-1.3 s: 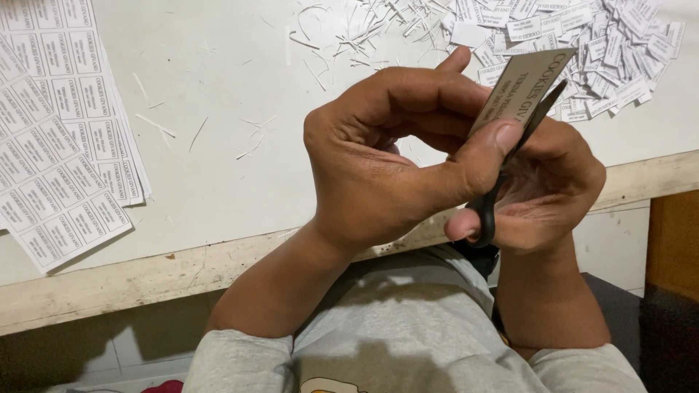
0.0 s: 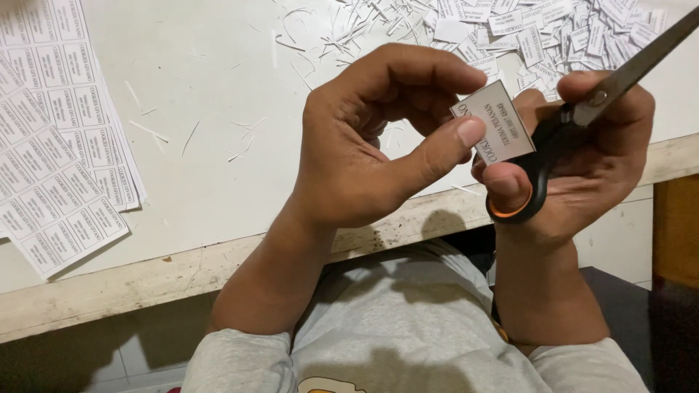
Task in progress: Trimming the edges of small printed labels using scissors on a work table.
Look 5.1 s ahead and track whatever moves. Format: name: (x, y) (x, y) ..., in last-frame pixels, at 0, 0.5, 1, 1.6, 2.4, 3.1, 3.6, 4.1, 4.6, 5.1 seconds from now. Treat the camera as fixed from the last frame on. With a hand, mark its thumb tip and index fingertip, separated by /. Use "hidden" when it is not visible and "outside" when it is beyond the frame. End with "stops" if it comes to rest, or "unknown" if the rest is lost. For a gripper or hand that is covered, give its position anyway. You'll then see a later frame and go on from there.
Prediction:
black scissors with orange-lined handles: (577, 120) (497, 130) (478, 165) (474, 169) (473, 168) (474, 171) (472, 173) (471, 173) (469, 170) (480, 173)
small white printed label: (494, 123) (468, 94) (474, 89) (471, 96) (468, 95) (468, 100) (470, 105) (472, 107) (473, 107) (486, 113)
left hand: (478, 127)/(468, 83) (439, 82)/(461, 59) (460, 105)/(416, 52) (459, 106)/(416, 59) (457, 107)/(409, 61) (454, 107)/(399, 55) (453, 114)/(395, 67) (454, 115)/(392, 67) (457, 117)/(393, 70) (469, 123)/(406, 80)
right hand: (496, 170)/(569, 96) (452, 198)/(497, 108) (456, 237)/(475, 140) (455, 240)/(473, 153) (455, 239)/(472, 153) (455, 246)/(470, 156) (452, 250)/(467, 154) (448, 248)/(455, 160) (447, 242)/(458, 161) (454, 240)/(470, 160)

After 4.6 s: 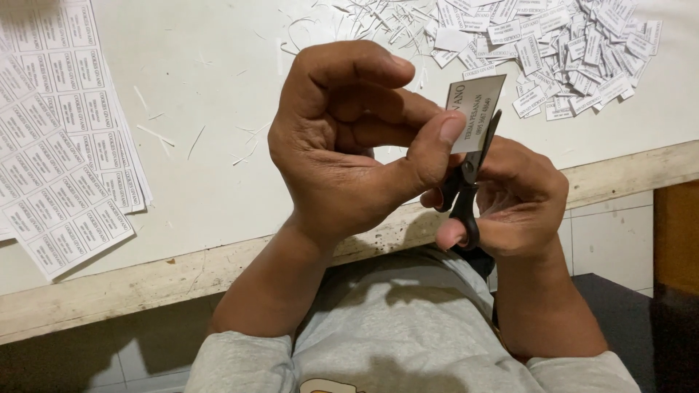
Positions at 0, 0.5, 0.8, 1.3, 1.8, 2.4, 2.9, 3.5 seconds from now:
black scissors with orange-lined handles: (470, 175) (480, 178) (477, 175) (483, 176) (489, 179) (498, 172) (501, 127) (572, 132)
small white printed label: (473, 114) (486, 119) (484, 120) (489, 123) (496, 130) (503, 132) (491, 87) (559, 26)
left hand: (458, 122)/(397, 78) (469, 129)/(410, 88) (466, 127)/(407, 84) (471, 133)/(399, 96) (476, 141)/(404, 107) (480, 141)/(407, 107) (466, 100)/(397, 85) (546, 23)/(490, 21)
right hand: (448, 245)/(458, 166) (455, 243)/(470, 164) (453, 242)/(464, 165) (455, 240)/(471, 161) (462, 245)/(482, 162) (462, 239)/(482, 153) (468, 168)/(500, 121) (535, 151)/(567, 121)

